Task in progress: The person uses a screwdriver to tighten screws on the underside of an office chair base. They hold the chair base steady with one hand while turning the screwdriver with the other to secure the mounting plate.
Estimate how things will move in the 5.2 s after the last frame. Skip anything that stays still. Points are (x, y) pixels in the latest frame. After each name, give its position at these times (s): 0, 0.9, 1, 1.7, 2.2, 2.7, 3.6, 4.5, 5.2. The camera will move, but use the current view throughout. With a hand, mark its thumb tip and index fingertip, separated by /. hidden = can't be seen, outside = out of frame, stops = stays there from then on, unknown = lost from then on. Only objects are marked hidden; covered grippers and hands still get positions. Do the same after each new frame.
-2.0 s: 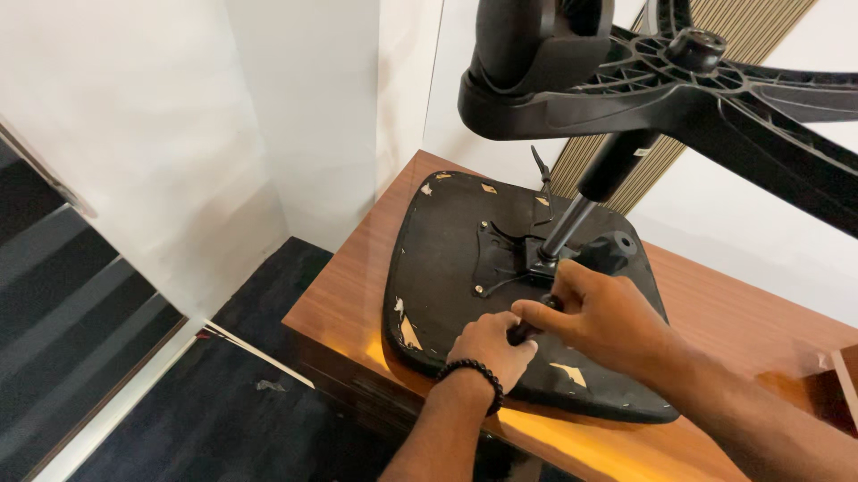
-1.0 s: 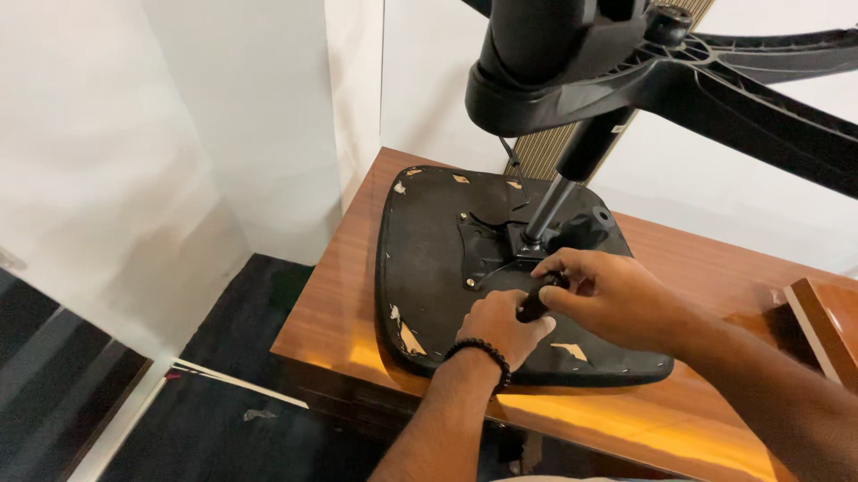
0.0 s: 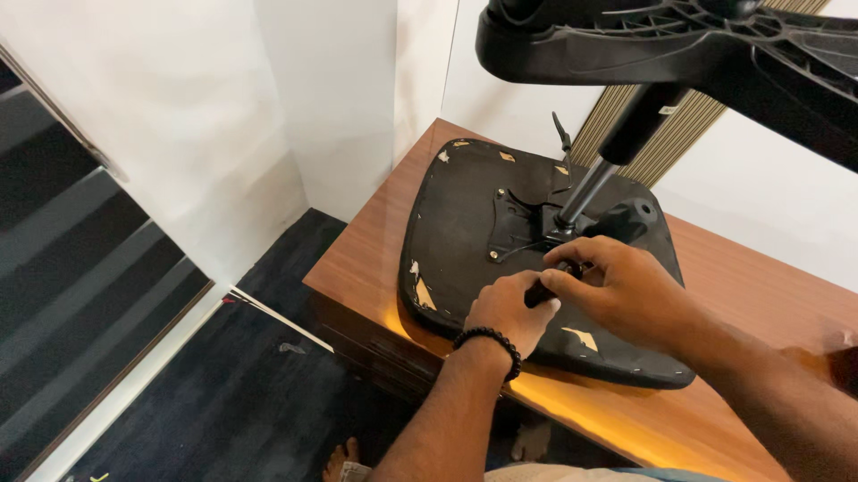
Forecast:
black-handled screwdriver: (543, 289) (547, 312) (549, 312) (548, 308) (547, 318) (543, 318) (529, 271) (538, 269) (494, 381)
left hand: (555, 304)/(546, 285) (548, 326)/(551, 291) (547, 329)/(552, 296) (543, 326)/(542, 302) (545, 336)/(548, 314) (547, 332)/(547, 315) (536, 297)/(530, 271) (546, 294)/(541, 276) (507, 325)/(483, 323)
right hand: (541, 277)/(551, 260) (543, 318)/(554, 302) (542, 317)/(553, 303) (527, 314)/(538, 298) (535, 322)/(546, 305) (543, 293)/(572, 353) (539, 254)/(568, 272) (548, 251)/(581, 270) (501, 335)/(505, 335)

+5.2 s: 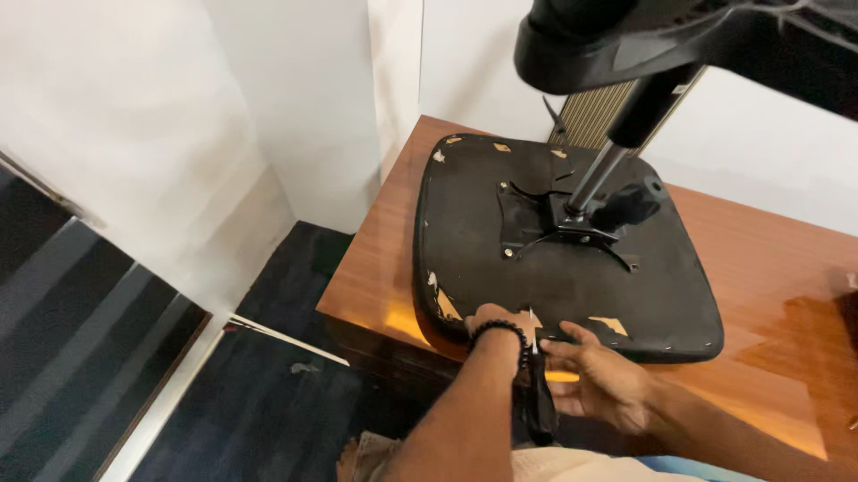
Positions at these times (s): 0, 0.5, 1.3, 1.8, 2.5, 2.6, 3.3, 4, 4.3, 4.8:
black-handled screwdriver: (539, 388) (571, 364) (611, 323) (579, 317) (562, 276) (559, 274) (565, 273) (554, 275) (560, 263) (555, 269)
left hand: (541, 329)/(513, 329) (545, 305)/(541, 327) (512, 310)/(512, 298) (516, 337)/(514, 313) (559, 299)/(547, 308) (559, 297)/(544, 307) (575, 290)/(550, 278) (572, 280)/(554, 281) stops
right hand: (540, 342)/(539, 339) (595, 296)/(557, 316) (589, 320)/(586, 313) (590, 321)/(587, 308) (558, 252)/(589, 253) (564, 250)/(595, 259) (572, 250)/(580, 249) (546, 250)/(565, 225) (542, 260)/(531, 245) (548, 243)/(539, 219)

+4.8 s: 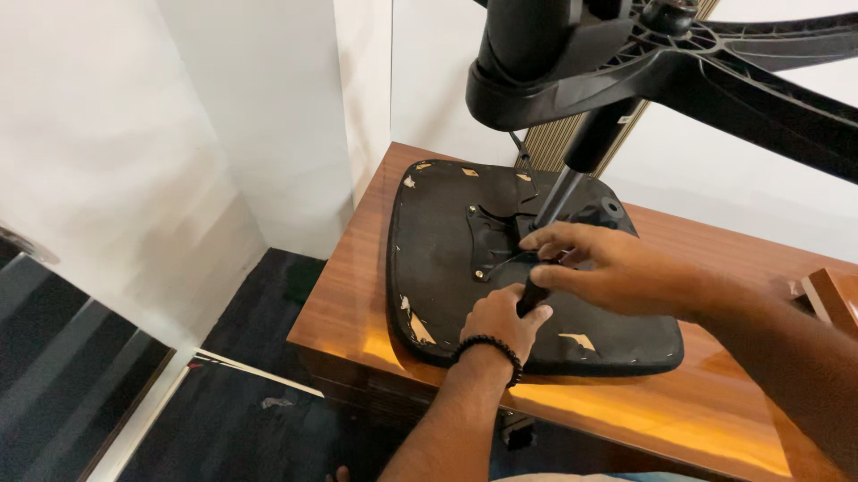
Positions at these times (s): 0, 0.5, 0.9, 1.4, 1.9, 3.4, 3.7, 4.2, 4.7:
black-handled screwdriver: (532, 295) (539, 286) (538, 290) (538, 289) (559, 303) (541, 285) (540, 286) (536, 297) (529, 286)
left hand: (549, 309)/(534, 300) (552, 307)/(534, 298) (556, 305)/(537, 298) (558, 308)/(541, 306) (561, 323)/(543, 311) (549, 308)/(532, 294) (547, 307)/(529, 290) (533, 319)/(527, 292) (537, 302)/(523, 276)
right hand: (525, 272)/(515, 246) (549, 262)/(566, 242) (537, 266)/(547, 239) (552, 274)/(585, 292) (545, 265)/(566, 268) (552, 279)/(541, 258) (557, 288)/(540, 260) (540, 290)/(559, 294) (536, 278)/(525, 249)

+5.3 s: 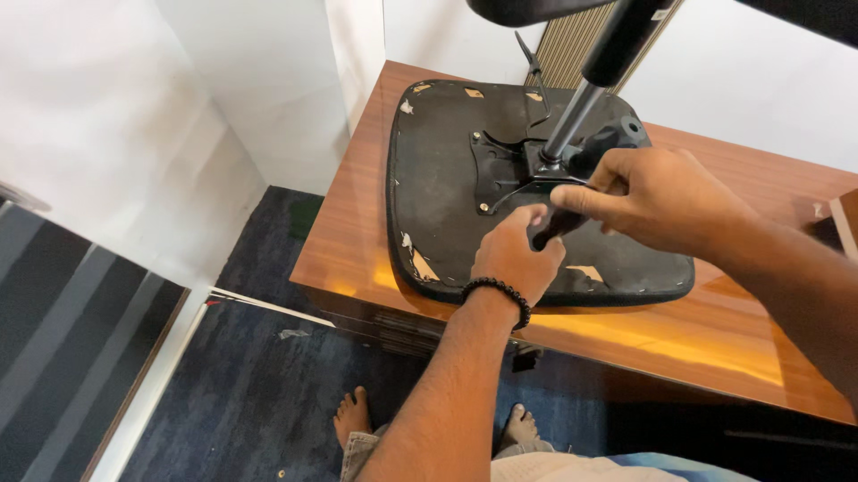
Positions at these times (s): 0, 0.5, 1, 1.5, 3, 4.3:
black-handled screwdriver: (554, 226) (566, 224) (556, 214) (564, 219) (600, 221) (582, 230)
left hand: (558, 242)/(544, 212) (582, 245)/(568, 219) (580, 231)/(555, 204) (593, 227)/(565, 185) (561, 200)/(571, 189) (599, 257)/(567, 214)
right hand: (579, 206)/(616, 215) (570, 197)/(603, 210) (565, 196)/(602, 193) (552, 209)/(582, 203) (572, 196)/(596, 200) (568, 208)/(586, 207)

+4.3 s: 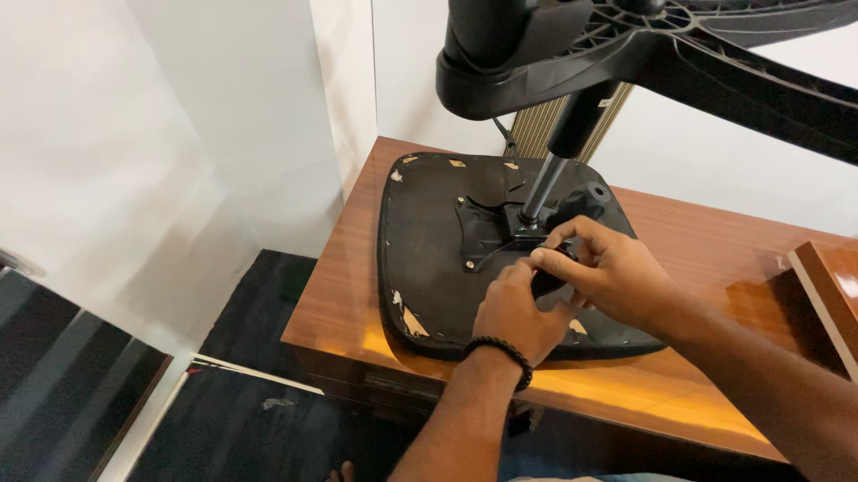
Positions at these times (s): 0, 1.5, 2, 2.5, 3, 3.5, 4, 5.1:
black-handled screwdriver: (550, 276) (532, 282) (536, 289) (538, 291) (534, 289) (536, 292) (536, 297) (539, 286)
left hand: (566, 299)/(536, 263) (548, 291)/(530, 287) (554, 298)/(536, 292) (553, 297)/(536, 296) (549, 298)/(533, 296) (546, 301)/(536, 294) (544, 304)/(532, 291) (545, 303)/(534, 282)
right hand: (534, 257)/(551, 255) (521, 294)/(513, 252) (531, 292)/(524, 269) (534, 288)/(530, 266) (530, 287)/(529, 261) (524, 290)/(542, 273) (537, 289)/(570, 290) (541, 259)/(566, 253)

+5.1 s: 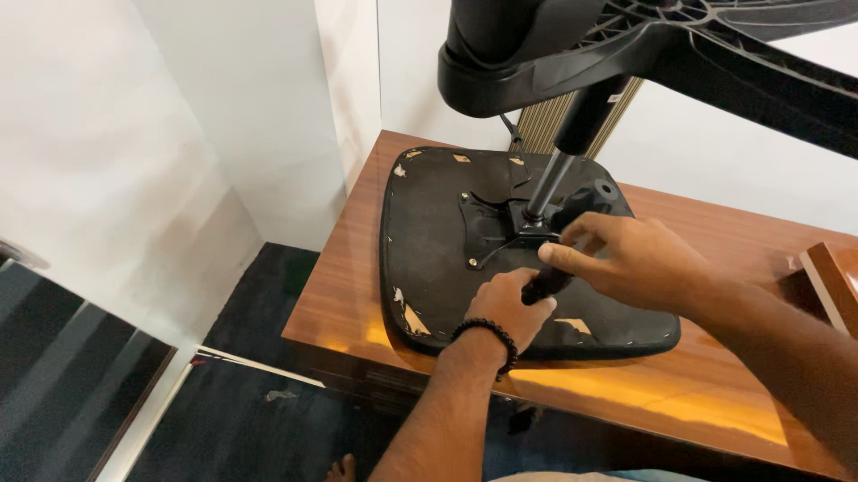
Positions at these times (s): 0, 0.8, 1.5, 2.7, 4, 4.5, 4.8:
left hand: (550, 301)/(539, 279) (536, 306)/(531, 286) (543, 300)/(531, 285) (550, 304)/(537, 300) (553, 306)/(539, 301) (558, 301)/(543, 299) (561, 304)/(548, 292)
right hand: (547, 256)/(573, 251) (541, 257)/(582, 282) (547, 268)/(577, 253) (524, 301)/(504, 276) (518, 305)/(506, 263) (526, 301)/(515, 249) (546, 290)/(556, 278)

